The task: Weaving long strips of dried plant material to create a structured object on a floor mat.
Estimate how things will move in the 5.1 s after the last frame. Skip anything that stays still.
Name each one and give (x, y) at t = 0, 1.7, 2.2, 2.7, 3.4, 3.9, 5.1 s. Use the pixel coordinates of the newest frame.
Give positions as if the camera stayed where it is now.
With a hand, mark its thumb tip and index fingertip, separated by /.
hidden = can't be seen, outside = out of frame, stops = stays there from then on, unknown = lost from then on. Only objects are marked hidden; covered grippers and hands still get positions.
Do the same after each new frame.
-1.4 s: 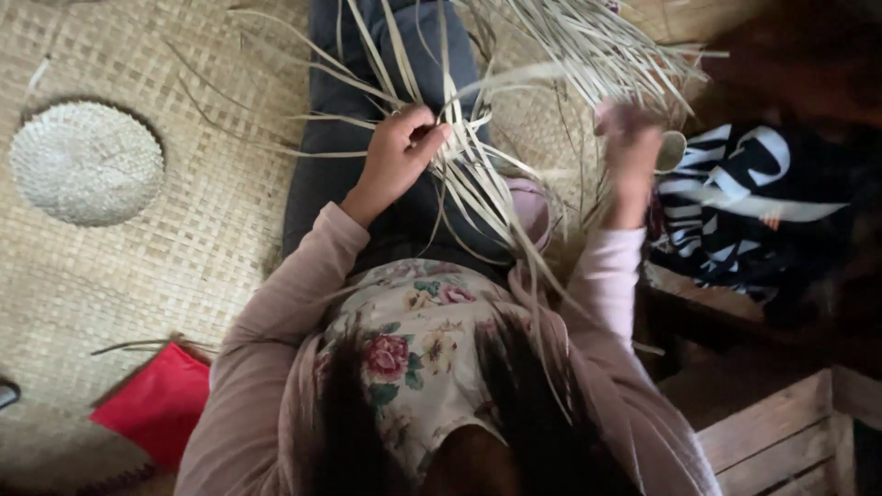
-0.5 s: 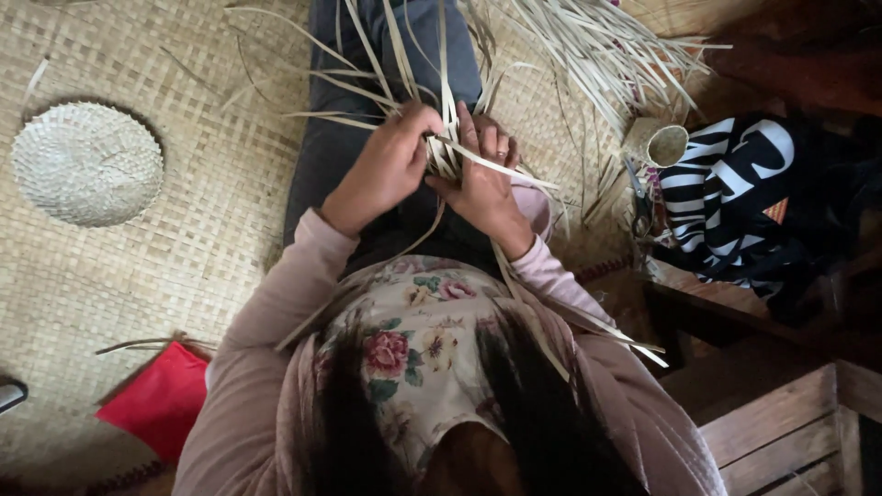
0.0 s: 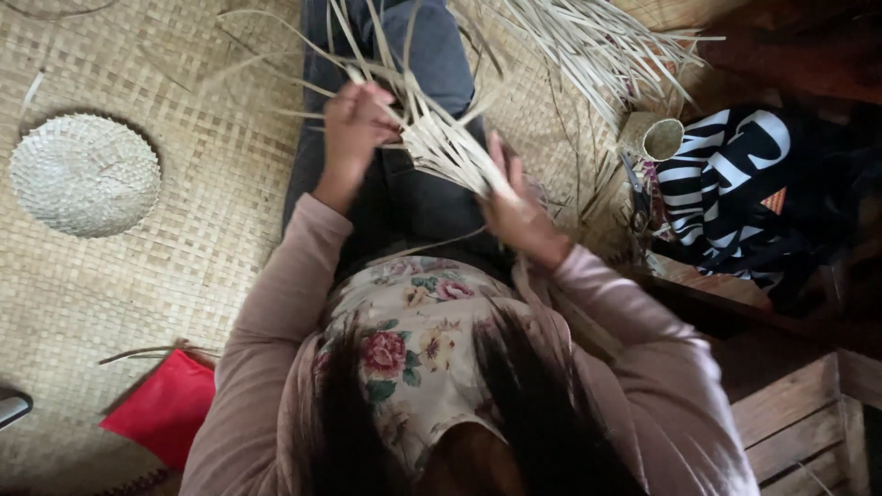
partly woven bundle of dried strips: (425, 141) (412, 153) (425, 129) (409, 143) (396, 128) (432, 104) (437, 134)
left hand: (372, 92)/(387, 99) (382, 139)/(384, 122) outside (520, 201)/(522, 170) (340, 135)/(334, 131) (470, 97)/(423, 34) (562, 149)/(575, 141)
right hand: (488, 193)/(496, 137) (693, 143)/(690, 142) (562, 306)/(539, 286) (584, 232)/(557, 212) (584, 86)/(587, 82) (546, 77)/(552, 62) (640, 99)/(638, 95)

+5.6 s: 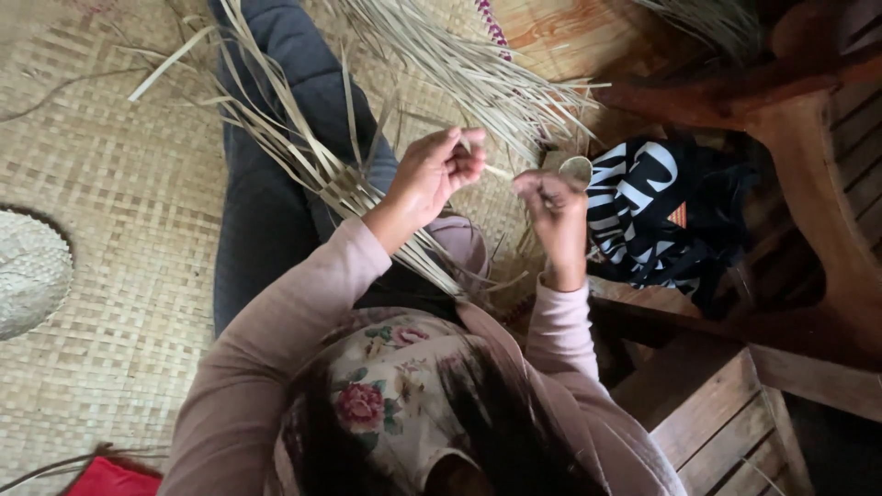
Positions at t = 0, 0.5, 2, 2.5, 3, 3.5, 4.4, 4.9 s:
long dried plant strip: (493, 169) (467, 202) (473, 135) (442, 147) (404, 117) (350, 126) (337, 184) (336, 172)
left hand: (461, 128)/(480, 133) (474, 171)/(477, 173) (285, 247)/(303, 259) (233, 284)/(241, 271) (192, 244)/(197, 237) (347, 171)/(349, 160) (324, 202)/(329, 200) (330, 186)/(329, 186)
right hand: (515, 184)/(514, 182) (592, 242)/(530, 201) (609, 30)/(593, 20) (590, 31)/(575, 23) (593, 13)/(583, 22) (386, 155)/(375, 154) (339, 175)/(337, 170) (346, 168)/(340, 163)

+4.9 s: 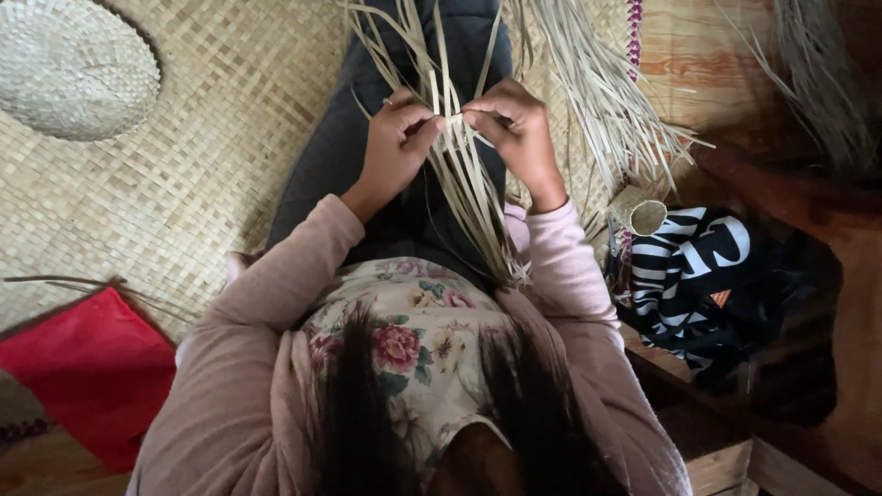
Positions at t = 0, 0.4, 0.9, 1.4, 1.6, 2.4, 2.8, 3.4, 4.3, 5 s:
partly woven bundle of dried strips: (449, 130) (452, 134) (454, 145) (450, 150) (455, 150) (440, 138) (447, 142) (446, 138) (443, 137) (454, 154)
long dried plant strip: (455, 117) (457, 122) (495, 119) (476, 139) hidden hidden hidden hidden hidden hidden
left hand: (441, 128)/(439, 127) (443, 127)/(436, 129) (451, 142)/(450, 142) (451, 142)/(439, 148) (453, 146)/(445, 146) (440, 128)/(444, 124) (452, 129)/(446, 127) (448, 125)/(443, 135) (453, 120)/(434, 127) (482, 142)/(466, 150)
right hand: (465, 117)/(464, 110) (467, 129)/(462, 111) (453, 137)/(463, 133) (453, 168)/(447, 162) (473, 143)/(461, 139) (456, 140)/(449, 135) (473, 150)/(462, 141) (467, 144)/(460, 143) (463, 220)/(461, 212) (469, 190)/(499, 150)

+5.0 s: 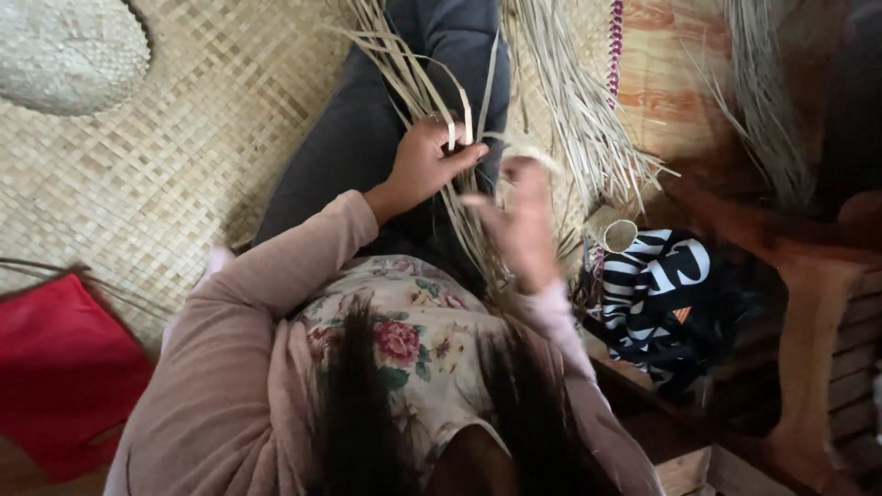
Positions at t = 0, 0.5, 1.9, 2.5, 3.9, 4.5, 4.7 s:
partly woven bundle of dried strips: (455, 158) (443, 165) (435, 161) (438, 162) (444, 148) stops
left hand: (483, 150)/(467, 155) (419, 8)/(429, 54) (424, 162)/(425, 155) (430, 160)/(429, 157) (430, 146)/(434, 141) (432, 146)/(430, 158) (429, 139)/(422, 149)
right hand: (467, 194)/(499, 159) (435, 193)/(469, 171) (439, 170)/(426, 164) (437, 162)/(440, 157) (419, 180)/(438, 191) (420, 175)/(427, 167) (474, 209)/(476, 184)

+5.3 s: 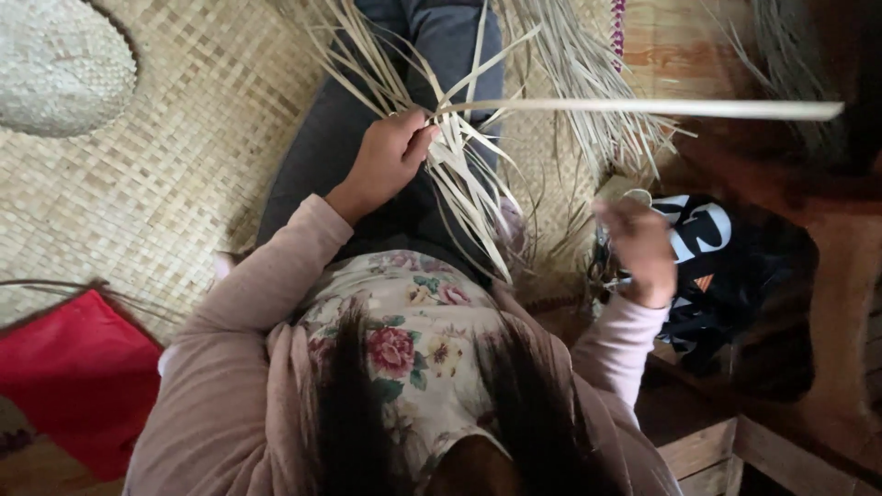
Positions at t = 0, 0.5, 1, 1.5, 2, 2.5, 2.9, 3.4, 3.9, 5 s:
partly woven bundle of dried strips: (444, 138) (447, 144) (435, 137) (433, 136) (494, 144) (488, 157) (486, 164) (496, 173) (446, 167) (448, 106)
left hand: (437, 126)/(418, 145) (445, 128)/(449, 122) (431, 93)/(423, 104) (410, 126)/(404, 118) (493, 149)/(477, 159) (478, 154)/(459, 137) (488, 175)/(494, 151) (486, 173)/(482, 171) (463, 143)/(456, 95) (415, 29)/outside
right hand: (598, 213)/(602, 215) (433, 172)/(469, 124) (448, 171)/(471, 130) (482, 154)/(493, 108) (488, 158)/(503, 128) (490, 172)/(499, 143) (490, 167)/(490, 152) (493, 184)/(505, 142) (427, 223)/(479, 155) (520, 225)/(528, 193)

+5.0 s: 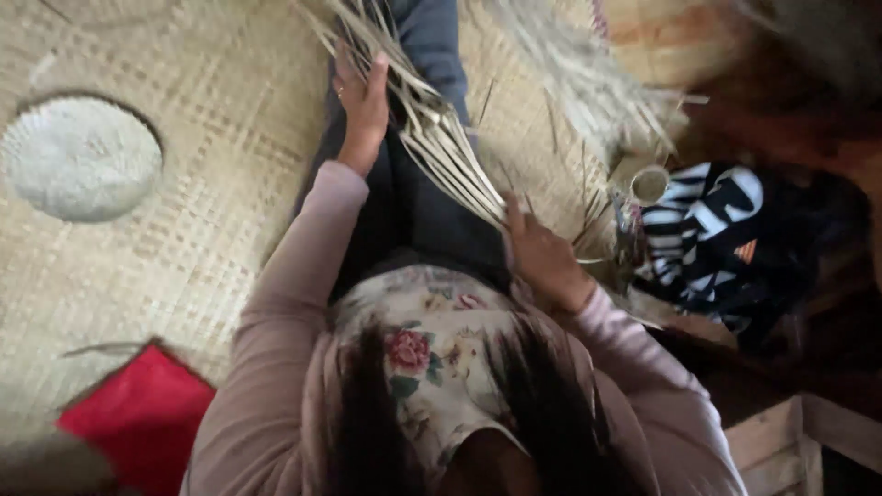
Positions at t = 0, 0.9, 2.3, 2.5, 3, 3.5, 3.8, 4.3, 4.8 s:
partly woven bundle of dried strips: (425, 124) (432, 107) (452, 140) (449, 141) (448, 143) (449, 141) (452, 139) (458, 145) (459, 143)
left hand: (382, 62)/(341, 44) (415, 44)/(358, 16) (448, 147)/(447, 140) (445, 141)/(447, 137) (444, 151)/(448, 135) (447, 146)/(443, 140) (449, 147)/(448, 140) (459, 155)/(449, 147) (458, 143)/(447, 146)
right hand: (516, 222)/(516, 189) (489, 223)/(490, 157) (502, 189)/(499, 177) (461, 166)/(458, 155) (462, 156)/(456, 160) (455, 140)/(450, 131) (490, 119)/(488, 118) (474, 161)/(494, 124) (559, 41)/(536, 61)

